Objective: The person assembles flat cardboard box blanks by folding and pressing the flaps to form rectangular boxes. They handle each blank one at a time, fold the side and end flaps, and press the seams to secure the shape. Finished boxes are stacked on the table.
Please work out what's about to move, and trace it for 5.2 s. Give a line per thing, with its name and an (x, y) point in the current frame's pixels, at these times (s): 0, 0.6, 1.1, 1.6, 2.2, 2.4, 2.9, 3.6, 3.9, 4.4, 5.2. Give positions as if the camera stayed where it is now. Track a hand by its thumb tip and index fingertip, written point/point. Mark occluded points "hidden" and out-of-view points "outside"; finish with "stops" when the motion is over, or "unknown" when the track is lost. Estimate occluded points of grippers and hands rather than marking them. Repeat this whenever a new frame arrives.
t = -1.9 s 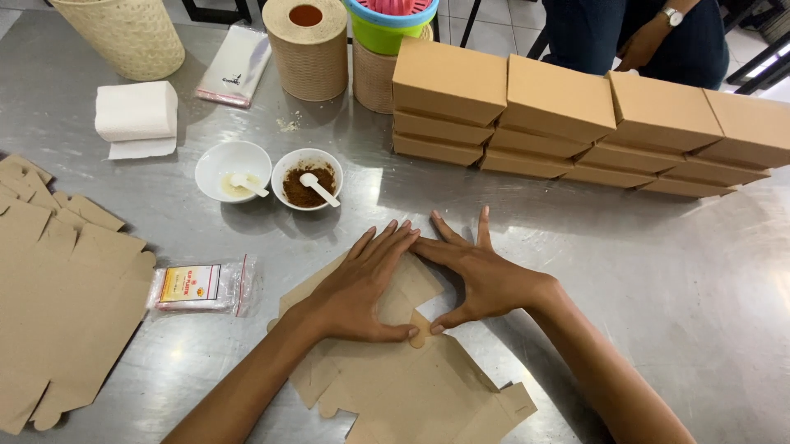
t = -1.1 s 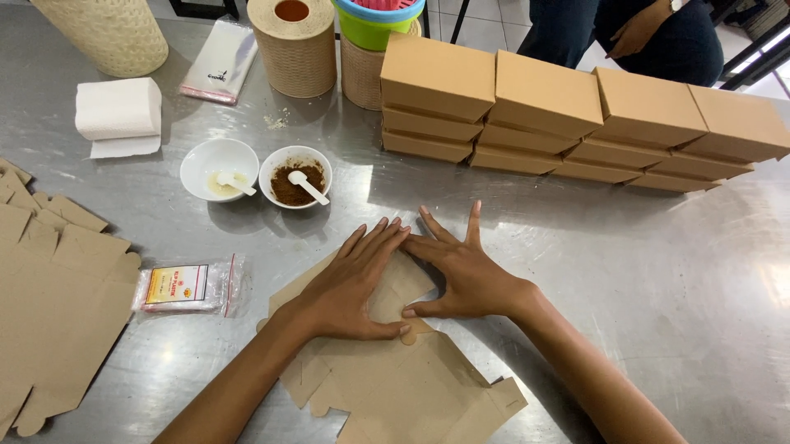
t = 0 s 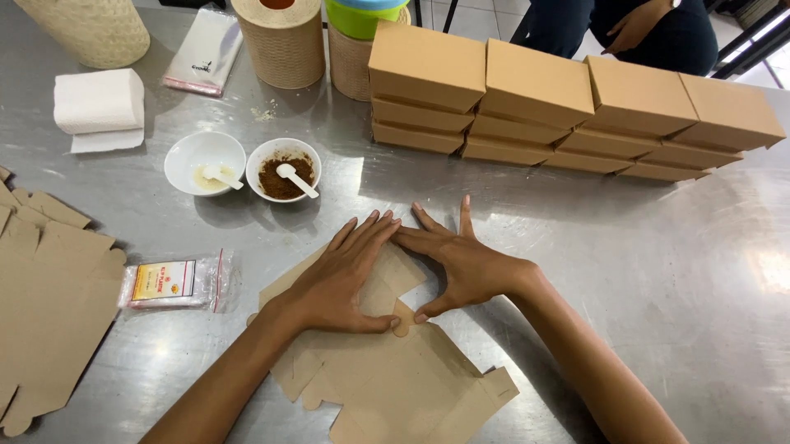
flat brown cardboard box blank: (364, 349) (364, 350) (367, 347) (364, 358) (353, 359) (352, 359) (361, 351) (361, 339) (358, 339) stops
left hand: (399, 330)/(400, 226) (400, 332)/(402, 227) (400, 331)/(401, 227) (333, 323)/(339, 292) (306, 427)/(300, 407) (305, 414)/(302, 404) (336, 388)/(341, 376) (331, 368)/(326, 364) (333, 365)/(329, 342) (325, 361)/(328, 327) (329, 367)/(332, 315)
right hand: (411, 329)/(389, 238) (400, 322)/(387, 237) (391, 313)/(385, 235) (410, 324)/(399, 247) (396, 317)/(383, 297) (397, 316)/(383, 301) (374, 342)/(365, 308) (347, 375)/(361, 298) (338, 371)/(358, 297) (352, 364)/(358, 297) (346, 369)/(357, 298)

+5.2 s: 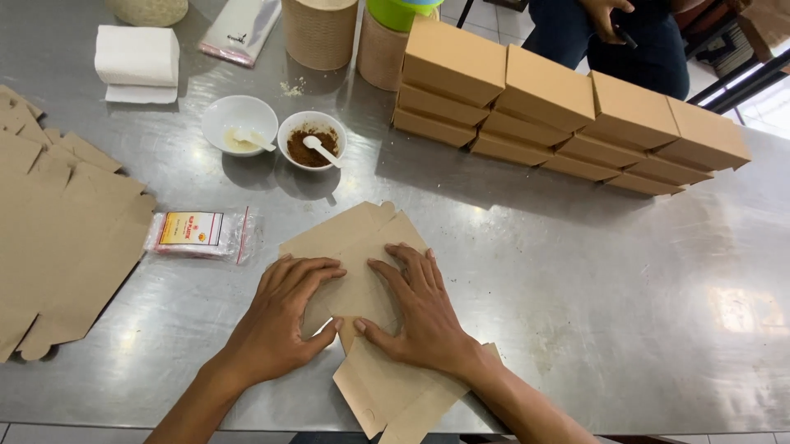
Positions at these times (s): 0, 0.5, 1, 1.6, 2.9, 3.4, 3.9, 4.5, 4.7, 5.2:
left hand: (340, 322)/(346, 275) (355, 349)/(348, 273) (345, 333)/(347, 273) (341, 325)/(345, 272) (338, 319)/(346, 272) (348, 344)/(348, 273) (340, 327)/(350, 273) (347, 342)/(349, 271) (349, 347)/(349, 271) (317, 329)/(348, 307)
right hand: (355, 325)/(370, 262) (357, 324)/(371, 262) (357, 324)/(371, 262) (357, 323)/(371, 263) (358, 330)/(367, 263) (359, 330)/(368, 264) (357, 324)/(372, 262) (358, 323)/(372, 262) (356, 325)/(370, 263) (436, 268)/(422, 257)

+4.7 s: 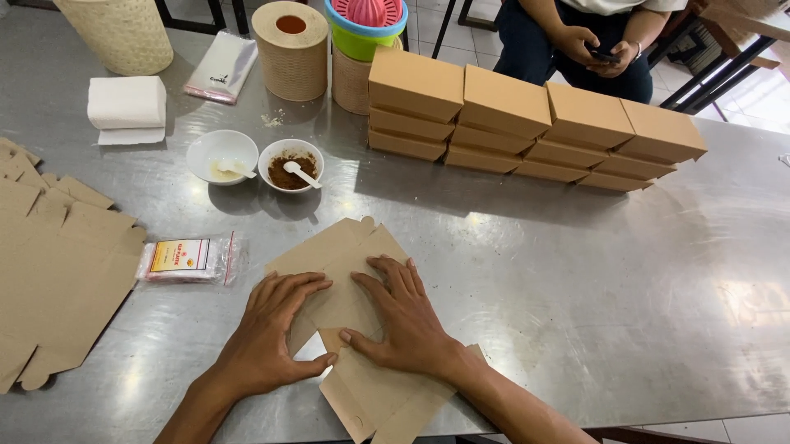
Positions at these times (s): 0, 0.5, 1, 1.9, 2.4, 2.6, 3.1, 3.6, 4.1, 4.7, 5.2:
flat brown cardboard box blank: (347, 314) (357, 322) (356, 314) (351, 314) (356, 318) (356, 317) (353, 316) (352, 316) (353, 315) (359, 318) (379, 326)
left hand: (337, 358)/(333, 285) (305, 343)/(334, 320) (363, 292)/(379, 283) (360, 301)/(375, 293) (316, 347)/(328, 298) (321, 345)/(327, 299) (326, 338)/(328, 296) (332, 355)/(332, 296) (326, 347)/(329, 294) (323, 362)/(332, 350) (333, 359)/(335, 348)
right hand: (341, 335)/(352, 276) (415, 276)/(401, 266) (413, 281)/(412, 272) (390, 279)/(414, 278) (340, 331)/(358, 308) (335, 336)/(360, 308) (334, 328)/(358, 306) (335, 328)/(357, 306) (337, 328)/(357, 305) (386, 303)/(380, 288) (445, 291)/(413, 298)

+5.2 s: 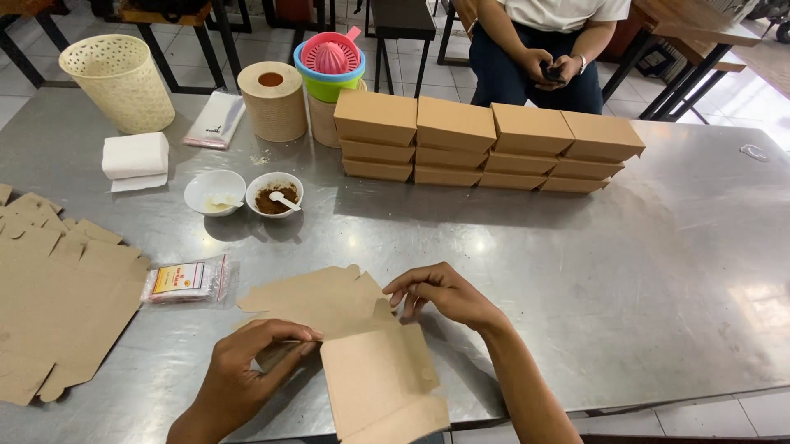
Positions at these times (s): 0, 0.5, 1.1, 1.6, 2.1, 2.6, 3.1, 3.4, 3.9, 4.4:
flat brown cardboard box blank: (353, 321) (361, 337) (371, 328) (369, 333) (367, 325) stops
left hand: (310, 349)/(312, 338) (300, 336)/(296, 332) (323, 334)/(319, 297) (402, 341)/(401, 299) (407, 335)/(408, 296) (407, 332)/(399, 325) (402, 330)/(395, 327) (401, 328)/(396, 327) (393, 335)/(393, 330) (393, 333)/(394, 329)
right hand: (414, 288)/(386, 297) (411, 353)/(418, 345) (418, 324)/(418, 329) (419, 331)/(422, 320) (418, 319)/(412, 298) (404, 333)/(406, 279) (409, 312)/(410, 277) (410, 309)/(411, 278) (406, 324)/(410, 282) (414, 306)/(410, 281)

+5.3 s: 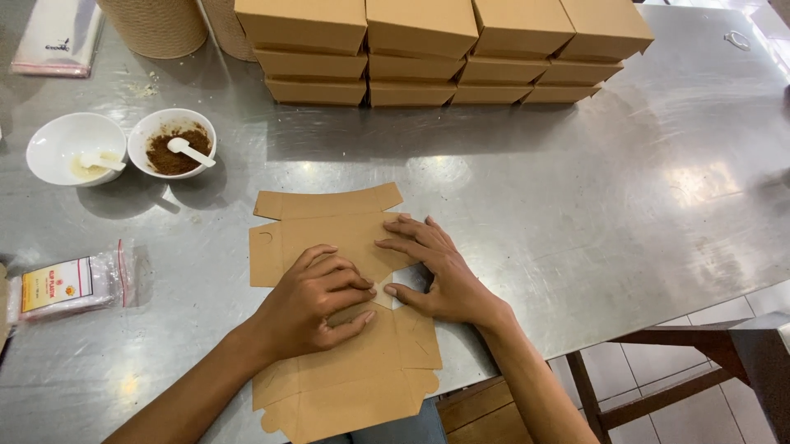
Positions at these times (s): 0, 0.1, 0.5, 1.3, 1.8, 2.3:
right hand: (386, 292)/(378, 244) (387, 287)/(378, 244) (392, 274)/(379, 244) (388, 286)/(382, 242) (392, 280)/(382, 242) (386, 303)/(378, 246)

